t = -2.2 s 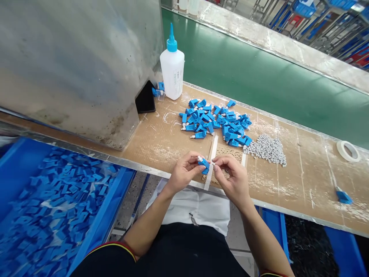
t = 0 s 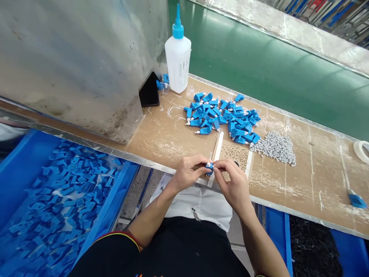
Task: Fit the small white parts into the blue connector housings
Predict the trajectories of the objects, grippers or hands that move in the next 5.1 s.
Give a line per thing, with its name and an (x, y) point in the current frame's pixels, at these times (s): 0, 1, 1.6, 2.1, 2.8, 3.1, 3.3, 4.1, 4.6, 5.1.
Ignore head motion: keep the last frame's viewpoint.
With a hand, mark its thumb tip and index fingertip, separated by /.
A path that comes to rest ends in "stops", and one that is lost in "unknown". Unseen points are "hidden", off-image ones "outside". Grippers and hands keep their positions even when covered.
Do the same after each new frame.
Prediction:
blue connector housing: (209, 168) (328, 192) (349, 197) stops
blue connector housing: hidden (214, 133) (225, 157) (217, 163) (214, 165) (214, 165) (213, 166) (216, 163) (213, 162) (209, 163)
left hand: (214, 169)/(212, 168) (204, 134)/(205, 131) (213, 157)/(208, 151) (207, 162)/(207, 155) (207, 163)/(207, 156) (207, 162)/(206, 152) (207, 163)/(206, 153) (210, 162)/(213, 158) stops
right hand: (215, 168)/(212, 172) (326, 189)/(330, 188) (262, 157)/(260, 158) (264, 156)/(260, 159) (263, 153)/(259, 158) (264, 156)/(261, 158) (263, 156)/(262, 159) (255, 164)/(254, 166) (256, 164)/(256, 168) (237, 165)/(236, 170)

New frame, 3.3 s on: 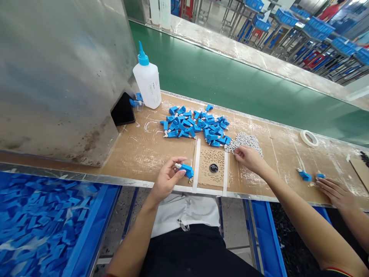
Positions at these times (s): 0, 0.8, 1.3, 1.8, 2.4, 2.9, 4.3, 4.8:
blue connector housing: (187, 170) (188, 169) (188, 170) (188, 170) (190, 173) (188, 173) (201, 169) (291, 171)
small white part: hidden hidden hidden hidden (206, 168) (189, 168) hidden hidden
left hand: (186, 169)/(185, 160) (188, 168)/(191, 164) (187, 168)/(191, 163) (187, 170)/(192, 164) (189, 172)/(192, 166) (189, 174)/(187, 170) (207, 169)/(209, 164) (170, 137)/(172, 133)
right hand: (236, 154)/(236, 157) (231, 162)/(230, 164) (232, 162)/(232, 166) (215, 166)/(215, 171) (207, 169)/(208, 173) (191, 170)/(192, 175) (203, 172)/(201, 174) (290, 165)/(294, 176)

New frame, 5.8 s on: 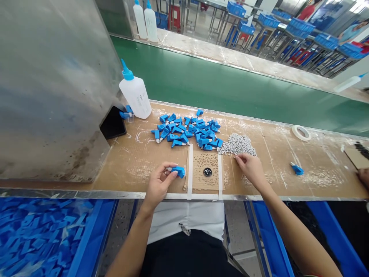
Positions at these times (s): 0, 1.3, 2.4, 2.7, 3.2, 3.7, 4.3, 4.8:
blue connector housing: (179, 171) (178, 173) (177, 173) (177, 173) (175, 174) (177, 176) (177, 179) (180, 182)
small white part: hidden hidden hidden hidden (210, 171) (208, 171) (180, 176) hidden
left hand: (180, 172)/(178, 168) (176, 173)/(177, 168) (177, 174)/(177, 168) (177, 174)/(177, 168) (177, 174)/(173, 167) (179, 177)/(177, 173) (181, 181)/(181, 176) (183, 182)/(184, 179)
right hand: (236, 157)/(235, 162) (236, 157)/(234, 161) (232, 162)/(233, 164) (223, 168)/(224, 172) (212, 172)/(213, 175) (209, 171)/(210, 175) (182, 177)/(182, 181) (184, 179)/(183, 185)

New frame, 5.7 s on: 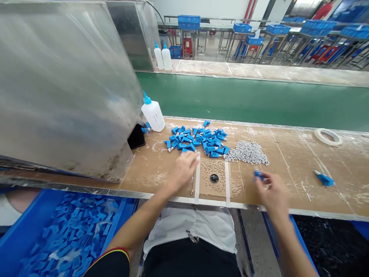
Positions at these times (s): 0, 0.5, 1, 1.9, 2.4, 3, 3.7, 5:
blue connector housing: (259, 175) (316, 174) stops
blue connector housing: hidden (183, 158) (182, 175) (177, 177) (176, 177) (174, 176) (175, 177) (171, 180)
left hand: (198, 162)/(202, 159) (183, 161)/(185, 161) (184, 179)/(185, 179) (183, 179)/(183, 178) (182, 180)/(182, 178) (181, 179)/(181, 178) (180, 180)/(181, 178) (183, 183)/(184, 181)
right hand: (256, 176)/(256, 176) (263, 167)/(263, 169) (236, 165)/(237, 167) (234, 168)/(236, 171) (215, 177)/(216, 182) (213, 171)/(218, 175) (218, 171)/(222, 178) (185, 182)/(183, 185)

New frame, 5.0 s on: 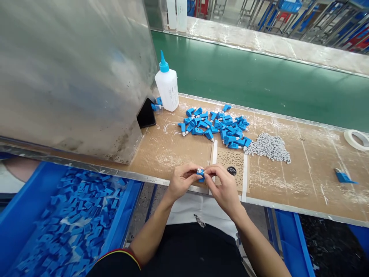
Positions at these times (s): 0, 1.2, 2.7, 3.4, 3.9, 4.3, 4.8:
blue connector housing: (201, 175) (345, 188) (345, 184) stops
blue connector housing: hidden (183, 135) (198, 170) (197, 170) (196, 170) stops
left hand: (204, 175)/(203, 172) (181, 132)/(185, 131) (201, 174)/(200, 174) (200, 173)/(199, 173) (200, 173)/(199, 172) (199, 173)/(198, 172) (197, 172)/(196, 171)
right hand: (206, 174)/(204, 177) (344, 184)/(341, 184) (275, 166)/(268, 167) (266, 164)/(264, 167) (268, 167)/(269, 170) (249, 171)/(249, 175) (249, 171)/(249, 175)

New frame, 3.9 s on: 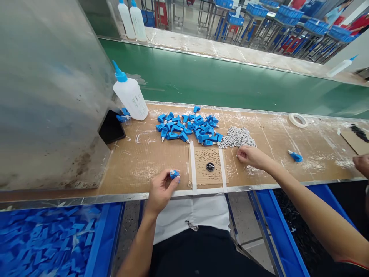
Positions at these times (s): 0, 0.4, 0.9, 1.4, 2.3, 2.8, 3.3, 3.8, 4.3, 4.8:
blue connector housing: (174, 174) (172, 174) (169, 174) (167, 175) (168, 178) (166, 178) (168, 177) (172, 179) (187, 173) (271, 155)
small white part: hidden hidden hidden hidden (203, 168) (176, 175) hidden hidden hidden hidden
left hand: (178, 177)/(178, 176) (177, 176)/(178, 175) (175, 176)/(175, 175) (175, 177)/(176, 174) (174, 178)/(178, 176) (176, 179)/(176, 174) (177, 178)/(179, 173) (179, 178)/(182, 172) (192, 174)/(193, 164) (180, 142)/(190, 140)
right hand: (239, 156)/(241, 158) (225, 163)/(225, 166) (225, 163)/(225, 167) (223, 164)/(224, 167) (205, 168)/(205, 171) (178, 175)/(177, 179) (178, 174)/(177, 178) (182, 177)/(180, 181) (190, 175)/(187, 175) (268, 156)/(267, 156)

